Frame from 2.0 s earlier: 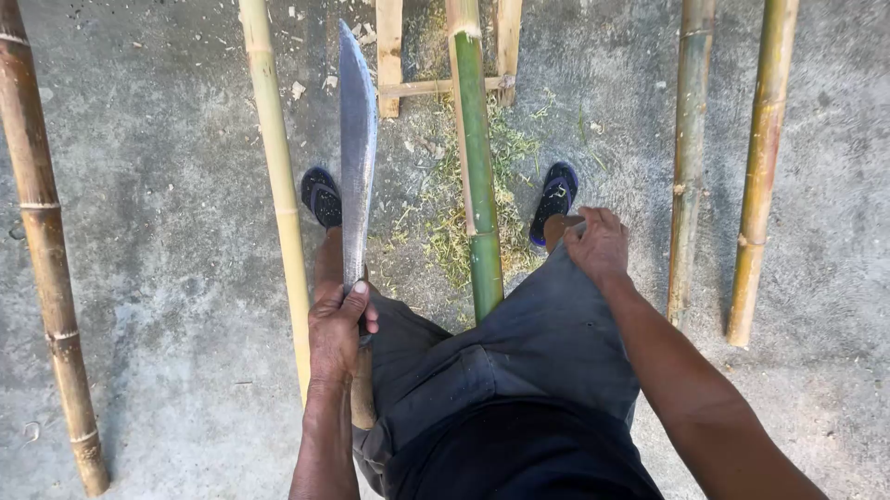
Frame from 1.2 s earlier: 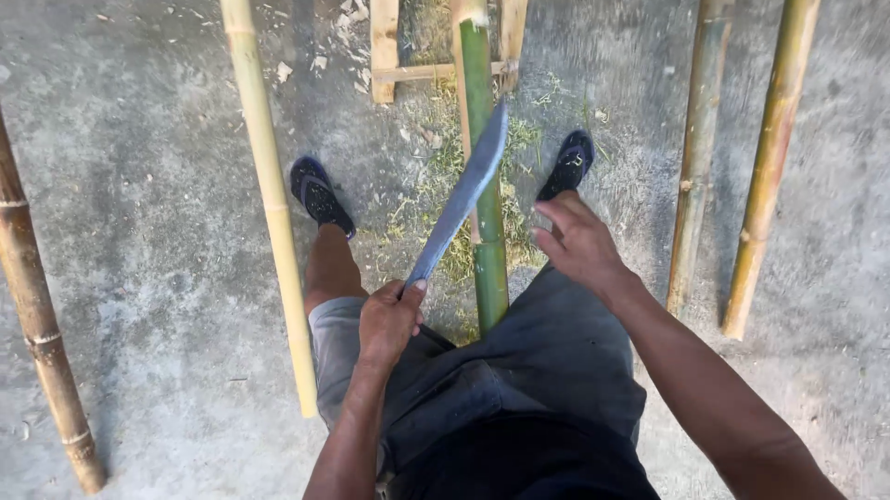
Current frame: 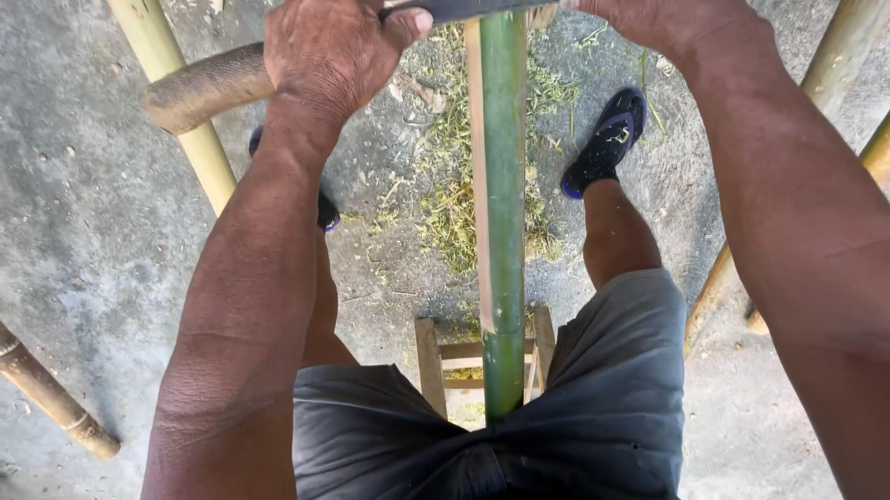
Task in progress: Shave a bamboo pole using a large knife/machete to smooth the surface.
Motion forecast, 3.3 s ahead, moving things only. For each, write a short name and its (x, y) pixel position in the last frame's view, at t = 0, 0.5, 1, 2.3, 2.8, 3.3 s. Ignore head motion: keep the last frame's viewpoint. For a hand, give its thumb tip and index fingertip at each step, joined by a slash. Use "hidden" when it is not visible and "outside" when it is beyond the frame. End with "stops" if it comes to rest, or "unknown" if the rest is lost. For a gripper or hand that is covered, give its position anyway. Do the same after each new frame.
machete with wooden handle: (438, 10) (445, 33) (454, 119) (447, 24) (450, 42) (453, 58)
left hand: (430, 26)/(391, 20) (432, 40)/(389, 36) (437, 136)/(387, 141) (424, 37)/(370, 61) unknown

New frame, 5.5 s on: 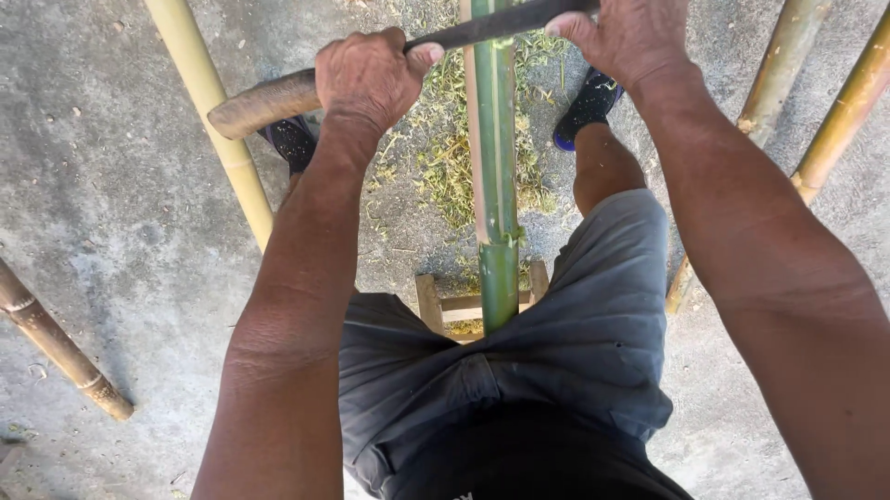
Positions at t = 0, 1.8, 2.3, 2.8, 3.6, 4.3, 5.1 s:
machete with wooden handle: (448, 37) hidden hidden outside (444, 120) (442, 164) outside

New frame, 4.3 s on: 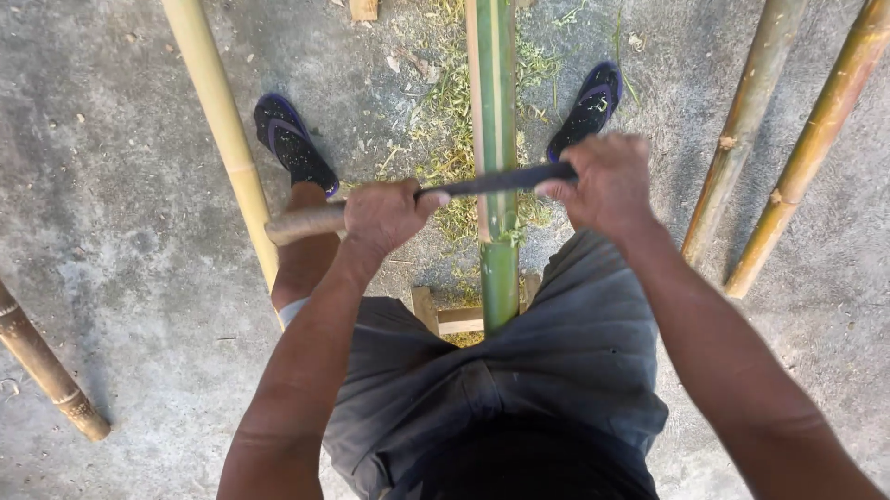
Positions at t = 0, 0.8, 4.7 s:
machete with wooden handle: (456, 189) (443, 2) (438, 12)
left hand: (448, 200)/(410, 208) (441, 7)/(396, 19) (432, 23)/(396, 39)

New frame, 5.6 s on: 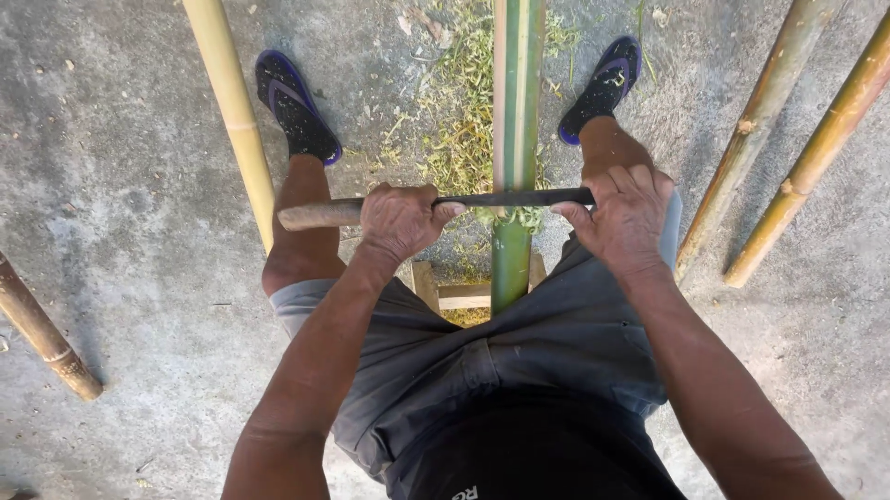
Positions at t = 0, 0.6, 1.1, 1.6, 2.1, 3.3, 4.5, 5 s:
machete with wooden handle: (470, 200) (476, 5) (474, 38) (478, 71) outside (478, 154) (467, 194) (474, 183)
left hand: (464, 209)/(425, 217) (461, 15)/(416, 36) (453, 42)/(415, 70) (456, 78)/(416, 103) outside (466, 170)/(429, 179) (462, 199)/(426, 206) (466, 191)/(426, 195)

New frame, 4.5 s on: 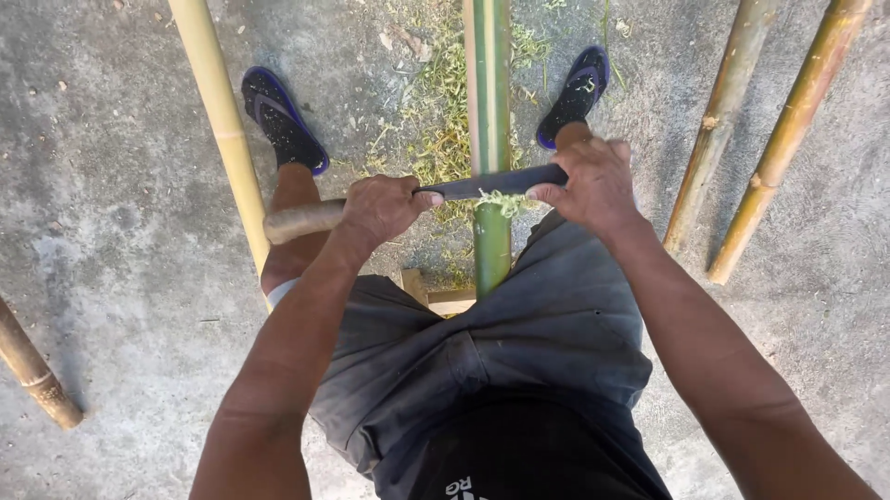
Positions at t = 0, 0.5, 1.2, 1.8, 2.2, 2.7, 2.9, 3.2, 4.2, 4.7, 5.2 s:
machete with wooden handle: (448, 190) (454, 178) (468, 180) (491, 166) (484, 147) (487, 175) (489, 200) (486, 194) (347, 361) (337, 372) (338, 372)
left hand: (443, 194)/(410, 204) (445, 185)/(410, 193) (455, 190)/(420, 207) (467, 172)/(437, 184) (467, 184)/(441, 192) (474, 178)/(441, 186) (476, 185)/(443, 196) (474, 187)/(443, 193) (357, 385)/(354, 390) stops
right hand: (528, 194)/(556, 170) (656, 227)/(675, 210) (646, 227)/(667, 205) (628, 208)/(661, 180) (625, 226)/(644, 212) (635, 223)/(651, 211) (635, 220)/(653, 207) (641, 216)/(656, 203) (517, 245)/(520, 241) (539, 241)/(581, 203) (512, 294)/(513, 274)

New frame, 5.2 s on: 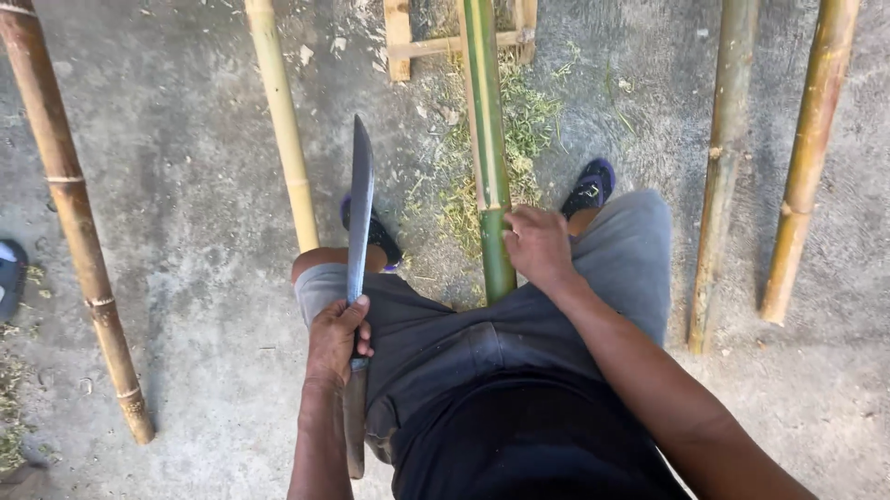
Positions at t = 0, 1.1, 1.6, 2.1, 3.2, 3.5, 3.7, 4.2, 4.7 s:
machete with wooden handle: (356, 285) (358, 277) (364, 280) (419, 219) (456, 65) (454, 63) (451, 42) (450, 68) (443, 46)
green bamboo pole with shaved stripes: (485, 118) (495, 122) (501, 132) (496, 167) (477, 155) (474, 150) stops
left hand: (366, 299)/(366, 313) (368, 289)/(368, 308) (372, 289)/(374, 306) (420, 256)/(415, 277) (398, 71)/(395, 72) (396, 58)/(390, 68) (396, 53)/(391, 65) (397, 58)/(395, 62) (412, 64)/(416, 59)
right hand: (505, 238)/(506, 224) (491, 255)/(524, 217) (491, 256)/(528, 219) (474, 179)/(512, 157) (457, 134)/(485, 118) stops

